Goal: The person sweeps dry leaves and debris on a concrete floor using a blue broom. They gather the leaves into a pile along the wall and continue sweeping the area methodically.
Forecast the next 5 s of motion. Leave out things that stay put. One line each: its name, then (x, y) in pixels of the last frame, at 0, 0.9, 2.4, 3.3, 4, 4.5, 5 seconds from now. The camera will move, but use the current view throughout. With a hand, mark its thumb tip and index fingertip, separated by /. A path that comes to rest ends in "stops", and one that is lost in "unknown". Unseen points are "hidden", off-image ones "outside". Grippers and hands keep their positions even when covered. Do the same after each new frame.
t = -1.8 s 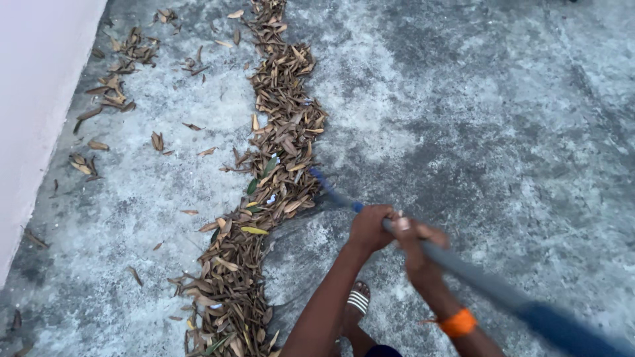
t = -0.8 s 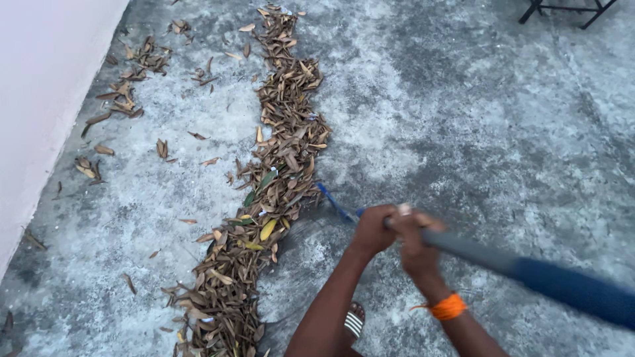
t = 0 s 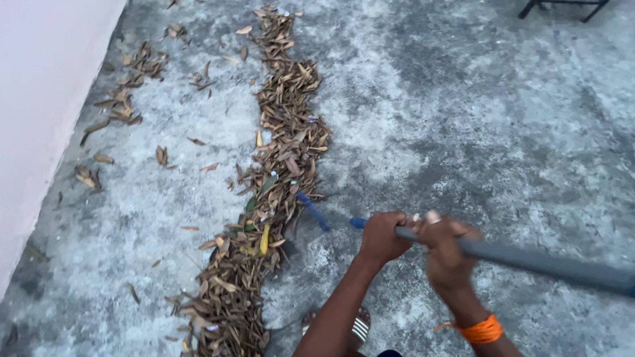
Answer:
blue broom with grey handle: (409, 234) (359, 256) (383, 232) (376, 215) (382, 195) (372, 167) (358, 167)
pile of dry leaves: (270, 193) (223, 207) (244, 175) (256, 164) (268, 147) (260, 140) (254, 125)
left hand: (417, 226)/(401, 235) (366, 243)/(356, 251) (348, 227)/(346, 225) (352, 215)/(347, 214) (378, 185)/(373, 184) (371, 178)/(373, 174) (359, 157)/(356, 156)
right hand: (433, 221)/(426, 242) (375, 241)/(374, 270) (354, 210)/(358, 228) (346, 196)/(351, 212) (359, 167)/(366, 185) (377, 154)/(373, 157) (336, 141)/(341, 155)

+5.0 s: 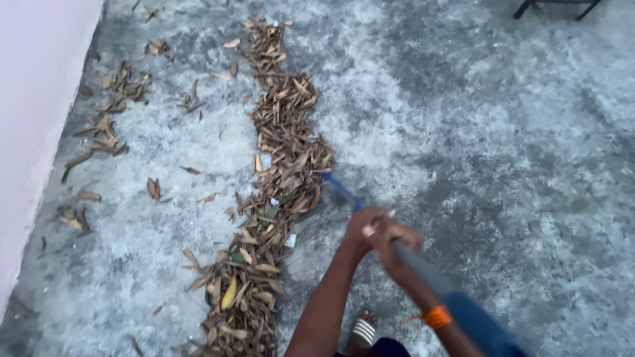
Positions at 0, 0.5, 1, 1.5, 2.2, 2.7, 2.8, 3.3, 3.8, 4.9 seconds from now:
blue broom with grey handle: (399, 247) (383, 221) (391, 228) (382, 214) (361, 224) (360, 211) (376, 226) (354, 215) (367, 221) (369, 223)
pile of dry leaves: (273, 200) (263, 193) (261, 188) (252, 187) (250, 186) (243, 181) (243, 180) (236, 177) (233, 174) (238, 167)
left hand: (393, 225)/(389, 222) (377, 224)/(378, 222) (374, 215)/(370, 211) (379, 211)/(374, 217) (351, 225)/(347, 228) (372, 212)/(360, 213) (367, 210)/(357, 210) (344, 219)/(342, 220) (359, 203)/(350, 205) (359, 206)/(350, 207)
right hand: (377, 227)/(384, 244) (391, 209)/(386, 222) (366, 208)/(375, 229) (412, 187)/(413, 217) (379, 200)/(374, 225) (364, 198)/(362, 219) (346, 205)/(351, 223) (365, 195)/(365, 215) (337, 202)/(345, 220) (340, 203)/(352, 222)

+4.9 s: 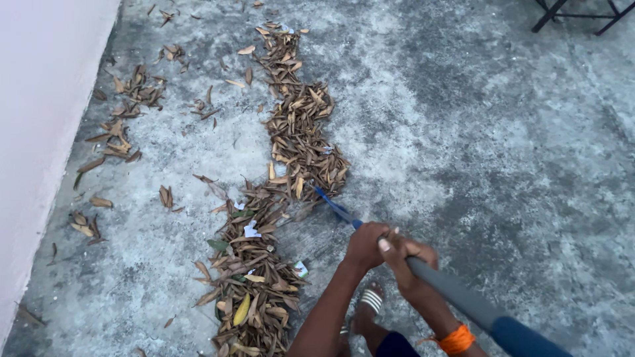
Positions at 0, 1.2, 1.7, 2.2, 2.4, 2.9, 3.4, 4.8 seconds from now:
blue broom with grey handle: (413, 264) (435, 217) (457, 184) (450, 198) (453, 193) (442, 168) (424, 176) (404, 141)
pile of dry leaves: (273, 198) (311, 165) (333, 148) (327, 144) (321, 142) (312, 119) (296, 126) (286, 103)
left hand: (396, 240)/(386, 240) (409, 207)/(403, 205) (452, 182)/(439, 192) (423, 190)/(416, 190) (415, 192)/(409, 192) (427, 155)/(411, 162) (391, 178)/(386, 180) (408, 144)/(399, 151)
right hand: (387, 246)/(401, 268) (414, 195)/(429, 214) (484, 167)/(494, 188) (432, 172)/(448, 192) (432, 169)/(442, 188) (426, 140)/(434, 159) (400, 151)/(411, 169) (420, 119)/(411, 131)

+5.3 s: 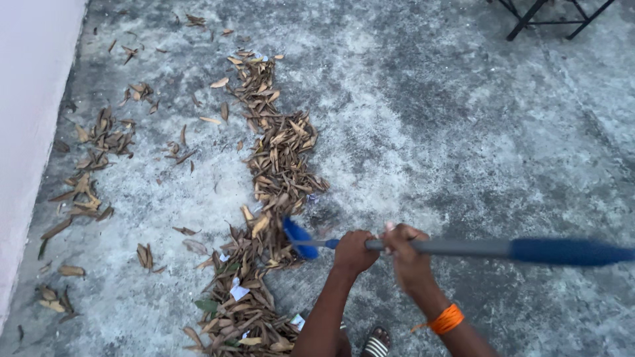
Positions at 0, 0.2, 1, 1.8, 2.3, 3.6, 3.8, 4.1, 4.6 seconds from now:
blue broom with grey handle: (417, 246) (395, 243) (386, 252) (429, 236) (454, 239) (486, 260) (475, 272) (461, 293) outside
pile of dry leaves: (266, 218) (254, 219) (253, 225) (263, 222) (285, 225) (258, 226) stops
left hand: (377, 247)/(374, 249) (385, 245)/(385, 245) (374, 253)/(370, 256) (445, 229)/(421, 235) (435, 235)/(430, 242) (472, 243)/(460, 254) (464, 266)/(455, 269) (438, 283)/(432, 287) (465, 330)/(454, 334)
right hand: (389, 228)/(396, 251) (418, 218)/(422, 245) (396, 234)/(400, 254) (465, 247)/(452, 251) (546, 209)/(536, 243) (550, 268)/(554, 294) (528, 267)/(536, 297) (526, 277)/(528, 308) outside

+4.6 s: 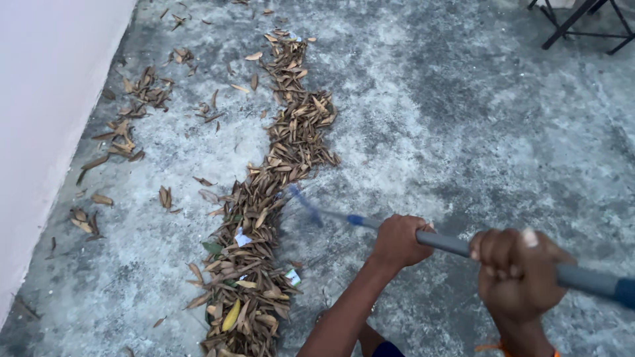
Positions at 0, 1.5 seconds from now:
blue broom with grey handle: (437, 240) (399, 215)
pile of dry leaves: (265, 190) (266, 175)
left hand: (429, 236)/(419, 241) (378, 219)/(378, 218)
right hand: (527, 238)/(516, 273) (442, 186)/(442, 213)

